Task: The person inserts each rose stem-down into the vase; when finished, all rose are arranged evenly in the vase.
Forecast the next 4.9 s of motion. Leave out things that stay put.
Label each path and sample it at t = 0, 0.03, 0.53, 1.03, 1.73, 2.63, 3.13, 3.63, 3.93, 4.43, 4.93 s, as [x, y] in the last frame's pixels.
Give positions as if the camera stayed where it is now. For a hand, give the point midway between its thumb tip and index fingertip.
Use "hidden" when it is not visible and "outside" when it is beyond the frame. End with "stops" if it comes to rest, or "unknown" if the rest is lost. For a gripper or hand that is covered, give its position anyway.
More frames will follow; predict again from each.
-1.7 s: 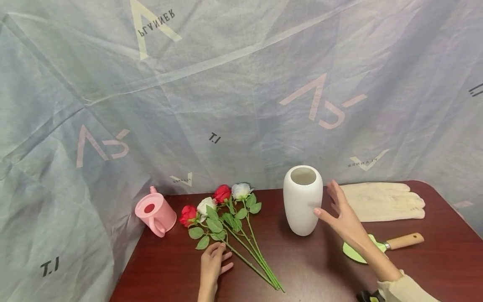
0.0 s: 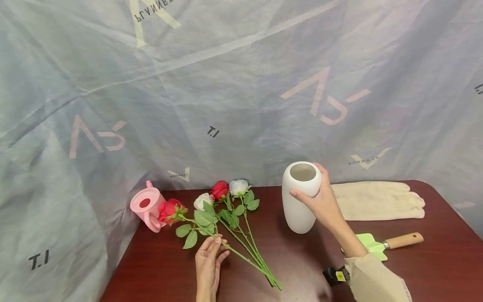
red rose: [171, 211] [170, 212] [158, 223] [148, 216] [159, 216] [146, 159] [176, 131] [197, 105] [250, 100] [254, 103] [279, 148]
left hand: [224, 237] [223, 237] [213, 231] [210, 229] [211, 220] [241, 163] [266, 161] [275, 154] [291, 164] [293, 164] [257, 214]

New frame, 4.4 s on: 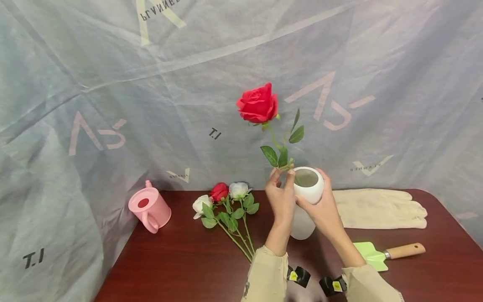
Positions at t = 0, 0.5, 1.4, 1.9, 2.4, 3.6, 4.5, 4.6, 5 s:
red rose: [258, 105] [277, 149] stops
white rose: [202, 206] [202, 206] [202, 206] [199, 206] [193, 203] [151, 231] [146, 226] [141, 217] [144, 171]
left hand: [294, 168] [257, 218] [238, 242] [232, 248] [219, 237] [195, 233] [221, 212] [221, 202] [229, 174]

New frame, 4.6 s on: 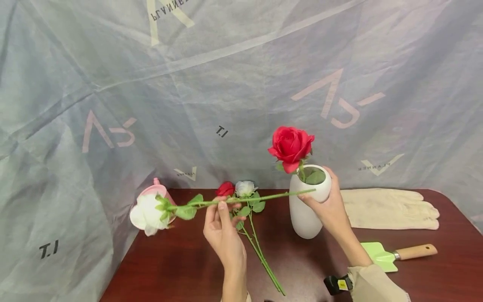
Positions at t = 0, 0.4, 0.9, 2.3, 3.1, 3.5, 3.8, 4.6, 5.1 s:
white rose: [150, 213] [153, 168] [195, 149] [258, 156] [281, 150] [275, 147] stops
left hand: [228, 199] [237, 172] [267, 166] [303, 176] [307, 179] [283, 204] [257, 238] [245, 250] [238, 240]

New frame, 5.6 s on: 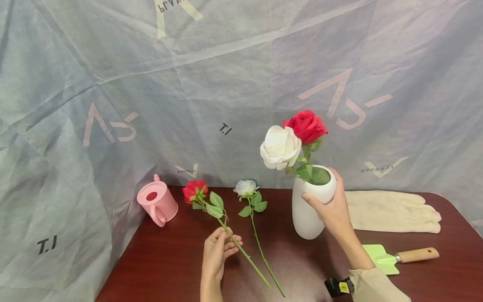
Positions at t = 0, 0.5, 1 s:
red rose: [195, 191] [180, 206] [152, 223]
left hand: [234, 233] [236, 223] [236, 219]

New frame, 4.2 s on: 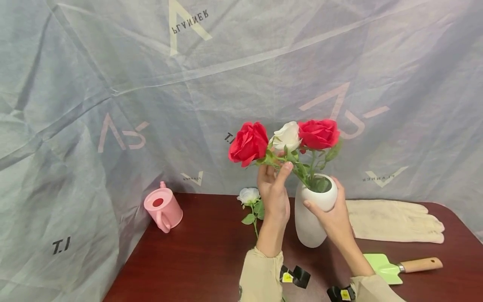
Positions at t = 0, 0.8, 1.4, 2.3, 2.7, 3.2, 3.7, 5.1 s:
red rose: [249, 143] [293, 160] [301, 162] stops
pale blue rose: [248, 195] [248, 195] [248, 195] [248, 195] [249, 192] [233, 193] [190, 209] [191, 166]
left hand: [286, 156] [313, 173] [281, 198] [260, 234] [258, 233] [248, 224] [233, 218] [257, 170]

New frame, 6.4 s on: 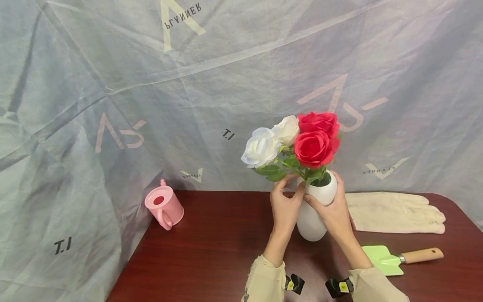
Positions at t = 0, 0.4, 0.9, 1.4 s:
pale blue rose: [260, 148] [262, 144] [268, 137] [284, 140]
left hand: [305, 180] [284, 190] [281, 153] [296, 161]

